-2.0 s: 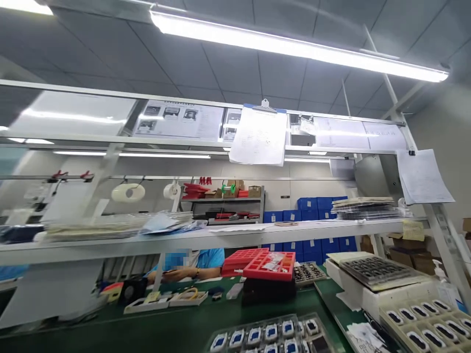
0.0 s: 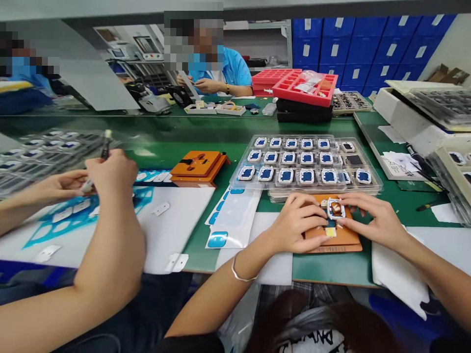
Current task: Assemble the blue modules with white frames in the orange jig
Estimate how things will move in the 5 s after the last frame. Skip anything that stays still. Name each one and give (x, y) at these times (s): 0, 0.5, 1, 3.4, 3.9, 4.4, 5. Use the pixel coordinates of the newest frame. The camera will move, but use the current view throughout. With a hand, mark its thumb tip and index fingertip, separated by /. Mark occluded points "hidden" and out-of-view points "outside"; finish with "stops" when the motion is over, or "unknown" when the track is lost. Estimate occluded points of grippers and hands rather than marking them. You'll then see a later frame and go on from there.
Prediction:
white-framed blue module: (336, 209) (328, 216) (328, 219) hidden hidden hidden hidden
blue adhesive film piece: hidden hidden hidden hidden (220, 244) (254, 221) (325, 216)
left hand: (330, 235)/(330, 227) (332, 231)/(324, 205) (331, 232)/(326, 208) unknown
right hand: (341, 218)/(338, 206) (334, 225)/(328, 212) (332, 227)/(329, 215) (228, 249)/(220, 238) (227, 246)/(218, 245) (264, 217)/(262, 225) (340, 217)/(332, 226)

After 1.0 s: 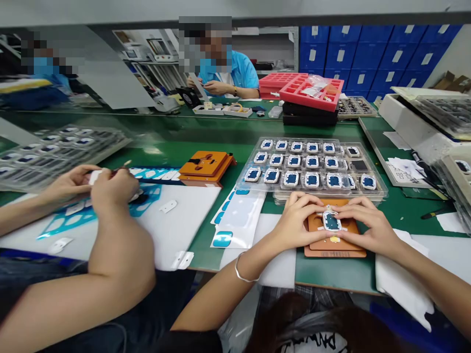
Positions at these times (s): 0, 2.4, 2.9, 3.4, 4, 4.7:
blue adhesive film piece: hidden hidden (224, 243) (262, 222) (330, 220) (332, 224)
right hand: (336, 231)/(334, 219) (231, 248)/(224, 237) (231, 245)/(222, 244) (271, 218)/(269, 226) (344, 221)/(337, 230) (353, 162)/(347, 160)

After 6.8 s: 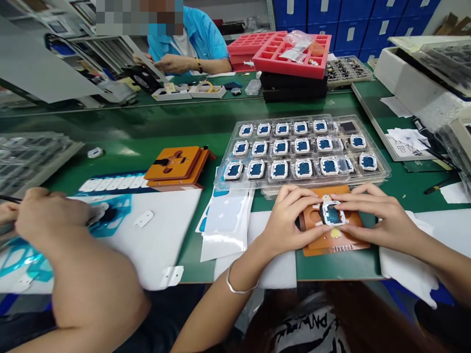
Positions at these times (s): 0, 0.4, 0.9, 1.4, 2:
white-framed blue module: (333, 213) (330, 213) (336, 216) (364, 189) (360, 202)
left hand: (333, 230)/(326, 206) (333, 233)/(327, 204) (340, 261)/(341, 197) (338, 260)/(343, 202) (338, 261)/(340, 224)
right hand: (343, 221)/(333, 207) (338, 224)/(331, 214) (341, 232)/(336, 200) (374, 199)/(352, 180) (373, 211)/(350, 192)

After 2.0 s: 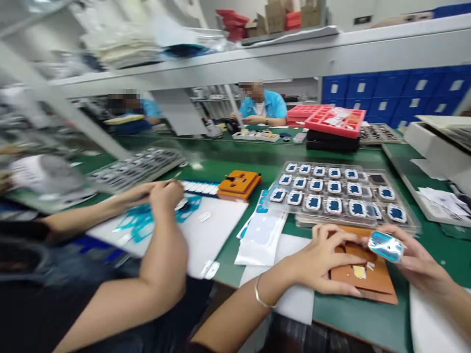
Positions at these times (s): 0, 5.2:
left hand: (361, 306)/(365, 266) (265, 209)/(262, 204)
right hand: (399, 256)/(375, 233) (346, 247)/(336, 245)

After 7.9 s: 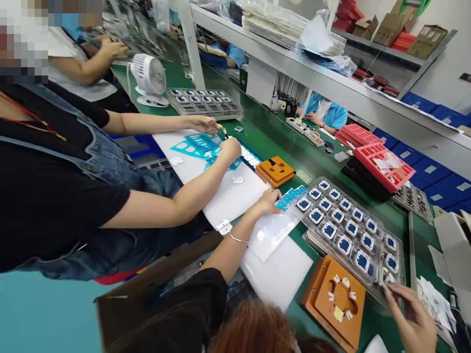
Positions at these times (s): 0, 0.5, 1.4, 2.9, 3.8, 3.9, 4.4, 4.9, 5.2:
white-framed blue module: (386, 279) (380, 293) (362, 304) (358, 301) (346, 294) (347, 295) (378, 306) (391, 260) (390, 260)
blue adhesive film piece: hidden (283, 200) (344, 295) (344, 297) hidden hidden hidden hidden hidden
left hand: (284, 202)/(281, 198) (277, 206)/(280, 199) (344, 330)/(346, 306) (343, 327)/(344, 306) (343, 308)/(347, 284) (344, 311)/(350, 284) (344, 313)/(353, 299) (342, 312)/(351, 308) (325, 264)/(327, 266)
right hand: (388, 295)/(389, 289) (383, 310)/(387, 308) (360, 316)/(361, 298) (362, 317)/(361, 302) (347, 311)/(350, 303) (348, 310)/(352, 298) (379, 323)/(382, 297) (390, 264)/(390, 255) (386, 256)/(378, 248)

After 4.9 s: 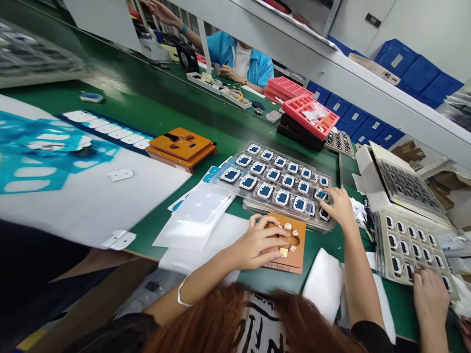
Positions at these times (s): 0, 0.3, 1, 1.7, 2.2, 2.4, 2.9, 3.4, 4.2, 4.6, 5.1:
blue adhesive film piece: hidden hidden hidden hidden hidden hidden hidden (203, 175) (296, 240) (289, 237) (289, 239)
left hand: (282, 253)/(291, 246) (256, 224)/(260, 225) (212, 179)/(208, 175) (218, 175)/(214, 172) unknown
right hand: (321, 200)/(321, 193) (318, 195)/(313, 191) (321, 196)/(322, 184) (321, 196)/(321, 187) (321, 197)/(321, 189) (321, 197)/(321, 190) (321, 197)/(321, 191) (321, 197)/(321, 191) (322, 194)/(315, 182) stops

